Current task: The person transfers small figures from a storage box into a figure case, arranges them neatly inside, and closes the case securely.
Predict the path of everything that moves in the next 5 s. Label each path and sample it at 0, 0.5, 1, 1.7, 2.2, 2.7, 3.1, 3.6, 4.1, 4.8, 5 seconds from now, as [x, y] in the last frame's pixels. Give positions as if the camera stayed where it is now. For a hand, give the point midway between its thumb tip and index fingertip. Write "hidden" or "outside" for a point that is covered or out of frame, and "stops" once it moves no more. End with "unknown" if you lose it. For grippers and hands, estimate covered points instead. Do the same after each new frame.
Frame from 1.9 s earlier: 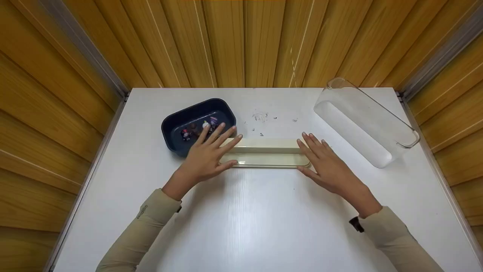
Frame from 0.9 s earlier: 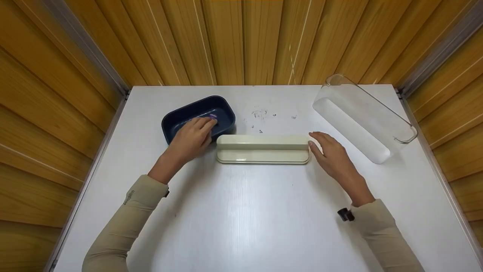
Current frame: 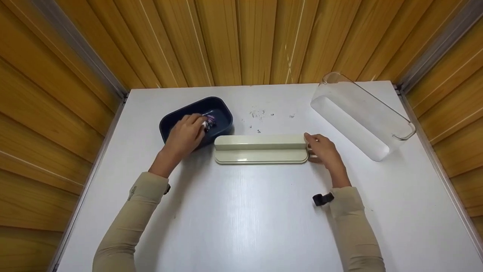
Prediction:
cream stepped display case base: [261, 150] [261, 150] [262, 149] [272, 145] stops
left hand: [209, 126] [208, 128] [210, 128] [207, 130] [207, 132] [206, 134] [206, 132] [208, 128] [207, 118] [201, 124] [199, 125]

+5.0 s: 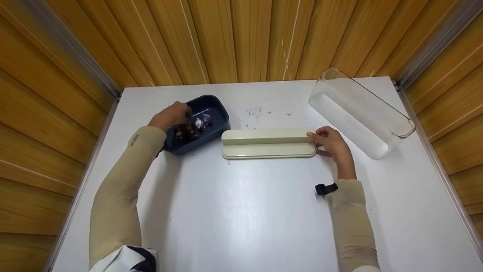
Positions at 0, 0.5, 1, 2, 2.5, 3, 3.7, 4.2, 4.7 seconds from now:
small brown-haired figure in yellow: [187, 128] [187, 127] [187, 127] [184, 121] [187, 122] [192, 121] [195, 119] [204, 121] [207, 124]
left hand: [194, 124] [195, 128] [194, 126] [190, 119] [193, 122] [196, 122] [201, 120] [209, 121] [213, 127]

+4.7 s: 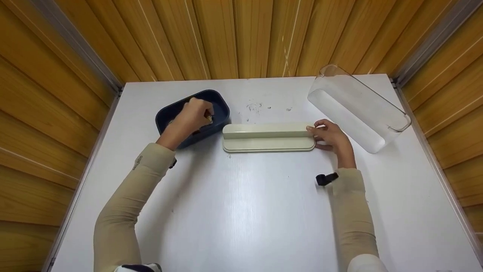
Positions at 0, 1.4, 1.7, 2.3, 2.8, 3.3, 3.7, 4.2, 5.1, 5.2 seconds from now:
small brown-haired figure in yellow: [209, 117] [233, 133] [233, 135] stops
left hand: [215, 121] [236, 131] [237, 135] [238, 140] [239, 141] [241, 143] [240, 141] [238, 139] [240, 137] [240, 132]

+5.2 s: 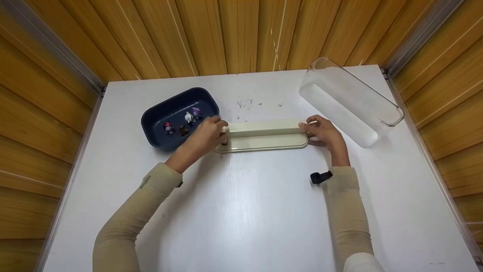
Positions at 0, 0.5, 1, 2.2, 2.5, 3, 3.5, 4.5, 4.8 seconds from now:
left hand: [230, 132] [194, 123] [185, 125] [192, 130] stops

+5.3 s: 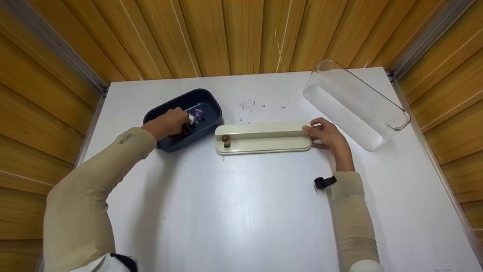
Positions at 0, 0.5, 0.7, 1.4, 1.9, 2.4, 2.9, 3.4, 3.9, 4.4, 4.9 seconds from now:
small dark brown figure: [186, 129] [186, 129] [185, 129] [184, 128] [184, 129] [184, 131] [197, 123] [215, 135] [233, 138] [247, 141] [245, 139]
left hand: [192, 132] [191, 132] [191, 132] [191, 133] [191, 133] [189, 134] [203, 127] [221, 138] [238, 142] [249, 145] [250, 142]

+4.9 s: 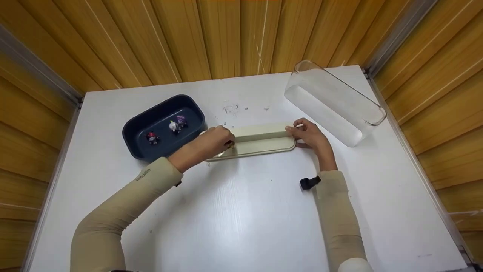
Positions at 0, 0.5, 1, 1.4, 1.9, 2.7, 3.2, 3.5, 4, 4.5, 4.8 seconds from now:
left hand: [234, 147] [232, 149] [231, 148] [231, 146] [230, 146] [231, 146] [231, 146] [227, 137] [170, 124] [160, 135] [158, 139]

